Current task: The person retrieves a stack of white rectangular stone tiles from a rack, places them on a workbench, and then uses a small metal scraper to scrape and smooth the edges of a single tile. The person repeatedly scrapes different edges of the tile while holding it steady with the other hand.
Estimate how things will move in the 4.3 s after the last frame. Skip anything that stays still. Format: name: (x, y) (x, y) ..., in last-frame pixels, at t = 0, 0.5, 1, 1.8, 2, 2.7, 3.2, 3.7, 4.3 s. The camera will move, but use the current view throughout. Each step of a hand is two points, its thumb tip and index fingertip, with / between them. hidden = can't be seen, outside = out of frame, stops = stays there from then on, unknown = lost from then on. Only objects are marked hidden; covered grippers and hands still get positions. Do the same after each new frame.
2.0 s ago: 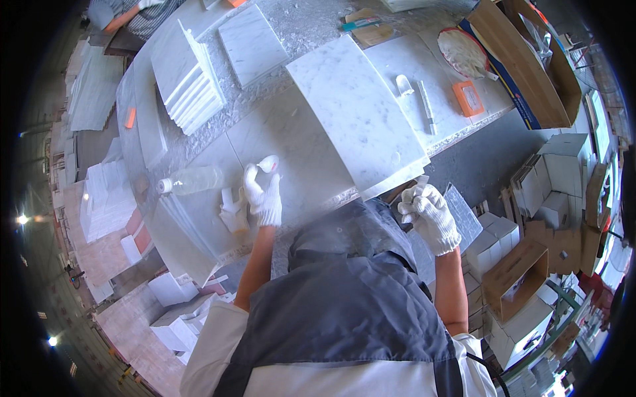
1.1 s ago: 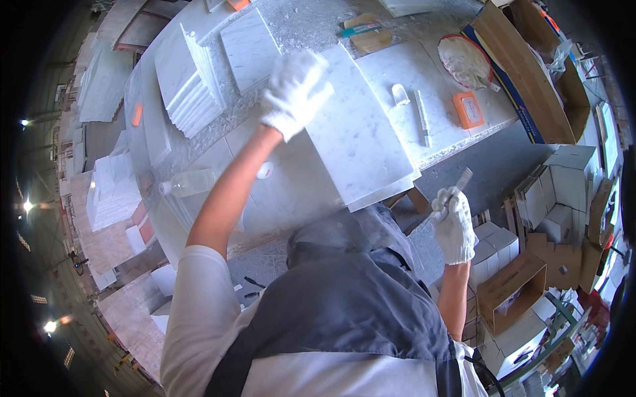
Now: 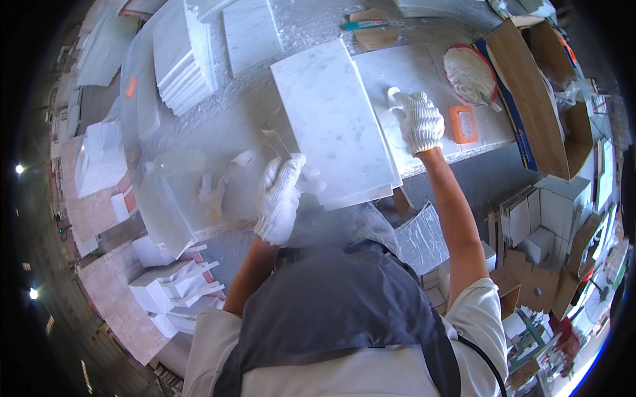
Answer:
flat metal scraper: (278, 146) (270, 159) (273, 177) (268, 166) (273, 152) (315, 140) (369, 122) (367, 113) (362, 119)
flat metal scraper: (493, 104) (493, 104) (493, 104) (493, 104) (493, 104) (494, 107) (433, 107) (355, 114) (379, 105)
small white plastic scoop: (395, 97) (314, 86) (298, 93) (307, 123) (314, 99) (318, 103) stops
left hand: (294, 162)/(300, 159) (282, 171)/(290, 170) (279, 189)/(286, 188) (273, 182)/(281, 177) (279, 174)/(285, 165) (316, 168)/(320, 156) (359, 133)/(359, 138) (358, 127)/(357, 136) (357, 126)/(357, 136)
right hand: (401, 110)/(399, 100) (327, 91)/(320, 79) (305, 94)/(300, 93) (327, 126)/(310, 123) (331, 127)/(315, 113) (492, 112)/(505, 106) (463, 119)/(461, 109) (371, 135)/(370, 115) (380, 130)/(378, 113)

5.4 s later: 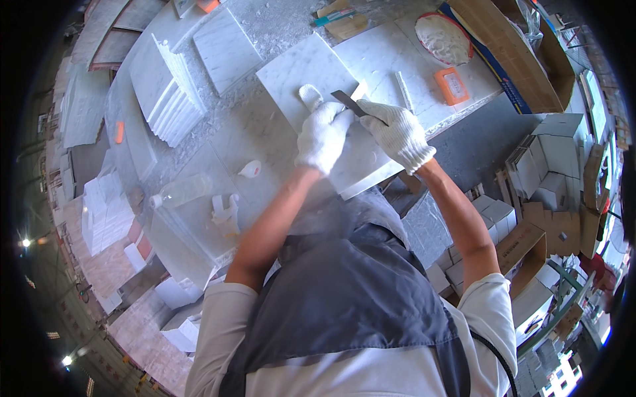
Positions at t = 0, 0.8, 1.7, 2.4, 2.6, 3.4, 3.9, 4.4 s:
flat metal scraper: (355, 97) hidden (424, 40) hidden hidden hidden hidden hidden
flat metal scraper: (349, 103) (393, 99) (473, 126) (456, 137) (428, 145) (379, 142) (371, 142) (365, 149)
left hand: (349, 115)/(349, 108) (345, 117)/(342, 105) (415, 39)/(406, 38) (385, 127)/(387, 98) (370, 180)/(382, 151) (342, 193)/(347, 174) stops
right hand: (371, 115)/(364, 98) (399, 117)/(400, 97) (472, 143)/(466, 132) (453, 155)/(443, 153) (429, 162)/(421, 160) (389, 159)/(392, 141) (388, 158)/(384, 141) (386, 160)/(378, 143)

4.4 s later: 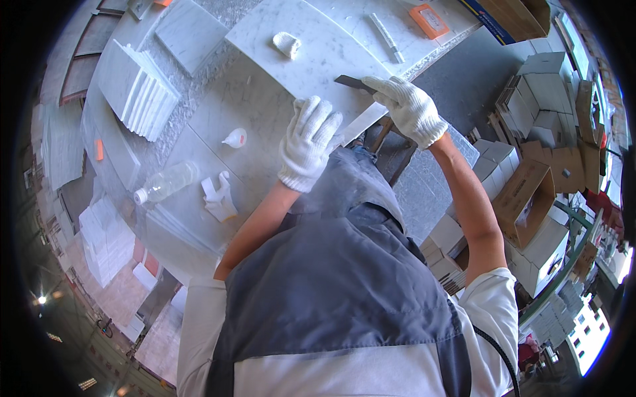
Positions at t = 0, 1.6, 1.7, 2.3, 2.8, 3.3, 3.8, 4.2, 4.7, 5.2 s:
flat metal scraper: (355, 84) (392, 166) (396, 167) (405, 155) (411, 133) (427, 127) (461, 102) (465, 70) outside outside
small white plastic scoop: (287, 45) (287, 45) (287, 45) (287, 45) (342, 72) (356, 79) (370, 71) (356, 48) (339, 23) (339, 23)
left hand: (337, 138)/(339, 117) (359, 143)/(364, 108) (362, 158)/(367, 125) (378, 141)/(374, 109) (332, 85)/(335, 71) (355, 98)/(358, 75) (361, 76)/(361, 64) (343, 15)/(340, 9) (365, 59)/(368, 39) (305, 40)/(279, 19)
right hand: (379, 95)/(367, 80) (401, 184)/(392, 164) (403, 187)/(394, 170) (407, 179)/(399, 177) (413, 160)/(406, 158) (423, 154)/(415, 152) (446, 128)/(436, 125) (454, 95)/(444, 95) outside (449, 0)/outside

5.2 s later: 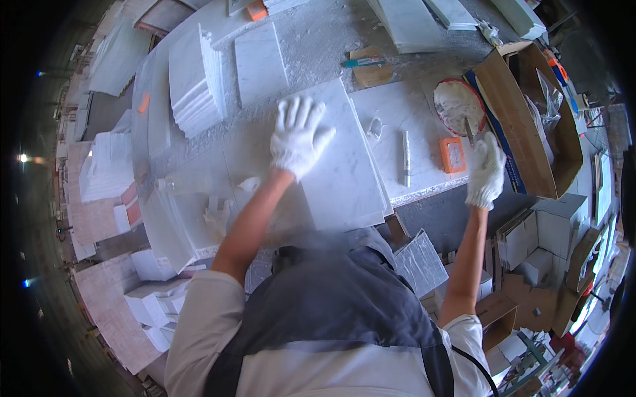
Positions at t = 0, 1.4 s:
left hand: (337, 137)/(327, 106) (310, 188)/(307, 188)
right hand: (478, 144)/(486, 133) (362, 209)/(368, 191)

